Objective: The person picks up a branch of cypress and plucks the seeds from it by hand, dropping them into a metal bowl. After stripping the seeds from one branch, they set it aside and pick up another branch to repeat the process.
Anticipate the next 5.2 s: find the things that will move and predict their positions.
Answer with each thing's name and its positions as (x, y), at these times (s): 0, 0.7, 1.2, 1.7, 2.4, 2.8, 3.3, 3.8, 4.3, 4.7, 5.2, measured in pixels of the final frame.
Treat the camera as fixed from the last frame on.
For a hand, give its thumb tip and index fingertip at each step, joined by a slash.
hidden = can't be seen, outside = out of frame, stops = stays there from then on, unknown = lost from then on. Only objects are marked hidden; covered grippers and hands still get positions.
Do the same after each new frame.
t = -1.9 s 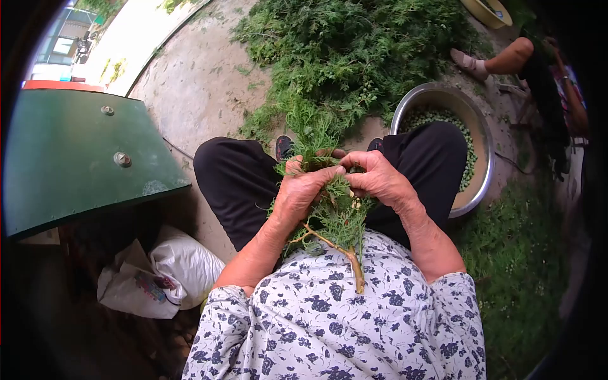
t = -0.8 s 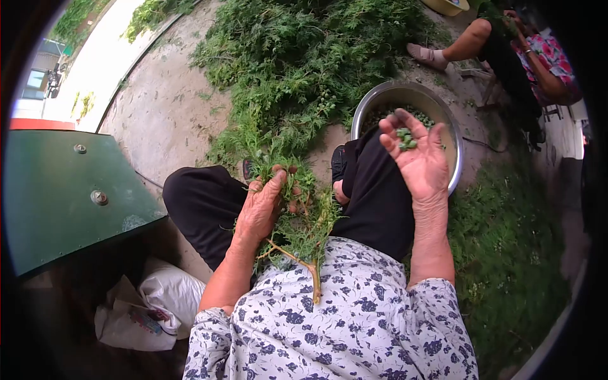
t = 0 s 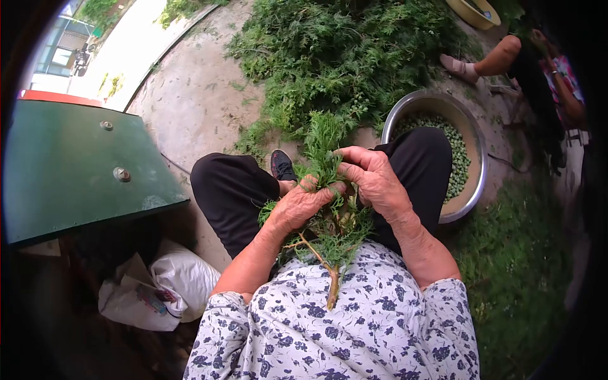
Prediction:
cypress branch with green seed cones: (329, 204) (333, 199) (330, 198) (329, 200) (326, 196) (316, 189) (319, 180) (326, 115) (316, 95) (314, 111) (301, 110)
left hand: (339, 187)/(343, 182) (326, 170)/(326, 168) (326, 171)/(327, 167) (322, 174)/(324, 174) (317, 166)/(320, 168) (288, 151)/(292, 156) (301, 151)/(303, 147) (247, 124)/(253, 122) (302, 112)/(302, 108) (305, 114)/(297, 112) (290, 119)/(286, 109)
right hand: (342, 167)/(337, 160) (352, 159)/(352, 156) (334, 167)/(337, 154) (358, 146)/(354, 160) (364, 155)/(359, 150) (468, 143)/(475, 130) (344, 178)/(336, 185) (339, 100)/(334, 95) (333, 104)/(329, 95) (326, 125)/(321, 113) (318, 124)/(311, 112)

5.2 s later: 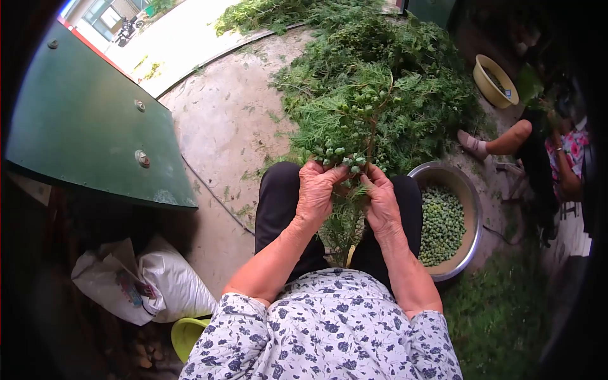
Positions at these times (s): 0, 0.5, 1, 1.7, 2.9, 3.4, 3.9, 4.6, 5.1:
cypress branch with green seed cones: (353, 160) (360, 172) (385, 170) (392, 169) (400, 171) (402, 171) (405, 174) stops
left hand: (345, 165)/(342, 156) (351, 175)/(350, 162) (389, 173)/(388, 159) (400, 180)/(394, 156) (409, 177)/(407, 167) (407, 183)/(407, 167) (410, 185)/(409, 171) stops
right hand: (362, 175)/(358, 163) (365, 190)/(366, 175) (400, 185)/(406, 167) (433, 176)/(430, 171) (414, 177)/(419, 169) (449, 181)/(439, 180) (425, 183)/(421, 182) (432, 187)/(427, 183) (418, 189)/(414, 179)

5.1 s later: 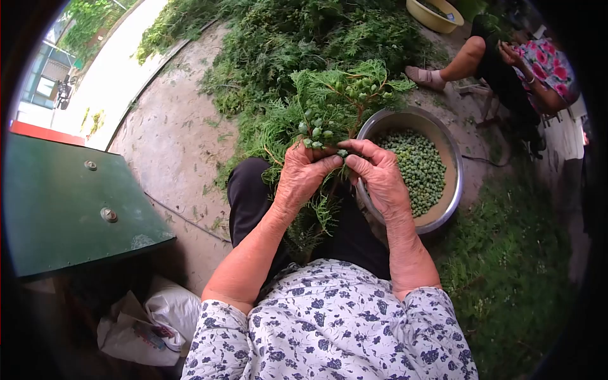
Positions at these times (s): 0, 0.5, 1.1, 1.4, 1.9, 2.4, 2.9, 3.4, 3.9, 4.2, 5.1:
left hand: (340, 160)/(338, 143) (343, 158)/(339, 142) (326, 161)/(330, 154) (321, 168)/(329, 146) (331, 148)/(331, 146) (335, 147)/(335, 147) (335, 148)/(332, 149) (340, 143)/(332, 144) (348, 144)/(342, 143) stops
right hand: (350, 156)/(344, 145) (371, 156)/(370, 146) (396, 146)/(397, 138) (332, 146)/(331, 130) (348, 165)/(346, 165) (342, 152)/(343, 128) (339, 149)/(342, 134) (359, 155)/(354, 157) (362, 143)/(367, 133) (345, 131)/(347, 134) (344, 153)/(346, 140)

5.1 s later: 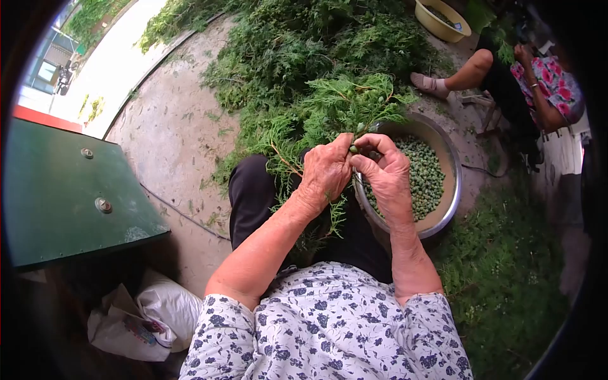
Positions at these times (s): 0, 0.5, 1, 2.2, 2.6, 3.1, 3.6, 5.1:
left hand: (356, 150)/(349, 147) (356, 146)/(343, 153) (354, 151)/(351, 152) (351, 152)/(346, 161) (350, 151)/(338, 154) (351, 154)/(344, 153) (348, 143)/(337, 160) (343, 138)/(332, 155)
right hand: (356, 157)/(358, 144) (394, 159)/(396, 156) (375, 136)/(379, 131) (397, 148)/(394, 140) (368, 150)/(365, 138) (378, 148)/(388, 139) (360, 156)/(366, 145) (353, 158)/(349, 143)

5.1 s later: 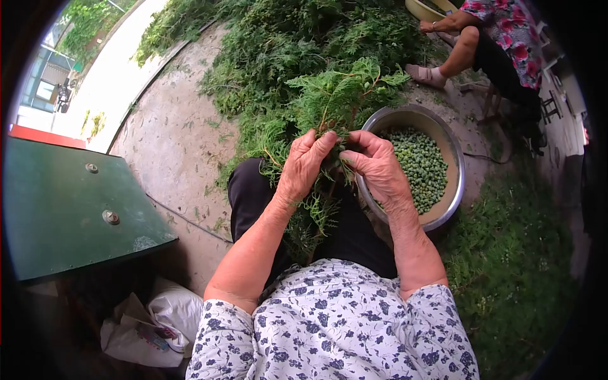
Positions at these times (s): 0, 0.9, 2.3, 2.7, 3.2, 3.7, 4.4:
cypress branch with green seed cones: (330, 142) (335, 145) (333, 141) (324, 141) (323, 141) (323, 146) (314, 129)
left hand: (332, 134)/(324, 153) (349, 147)/(337, 152) (328, 130)/(332, 160) (306, 128)/(323, 158) (298, 130)/(327, 139) (297, 140)/(272, 125) (318, 127)/(315, 119)
right hand: (343, 154)/(339, 139) (356, 166)/(356, 150) (352, 148)/(347, 139) (396, 149)/(393, 139) (374, 146)/(369, 137) (336, 147)/(336, 130) (323, 149)/(323, 125)

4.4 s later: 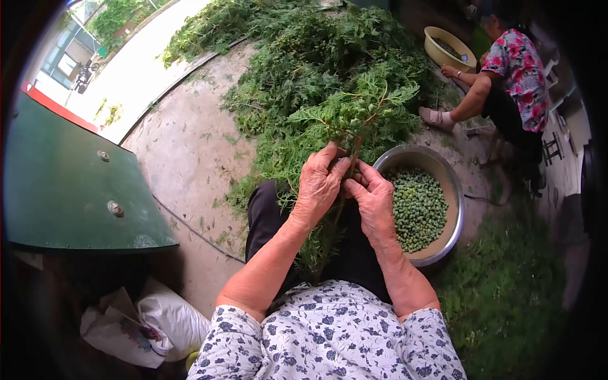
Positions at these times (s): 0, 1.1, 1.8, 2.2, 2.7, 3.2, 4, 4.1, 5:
cypress branch with green seed cones: (342, 161) (268, 99) (273, 96) stops
left hand: (346, 160)/(343, 152) (272, 88)/(273, 85) (279, 94)/(280, 87) stops
right hand: (347, 180)/(349, 159) (270, 85)/(270, 66) (282, 73)/(284, 75) (288, 68)/(285, 74) (289, 67)/(287, 76) (305, 65)/(299, 78) (279, 80)/(280, 82) stops

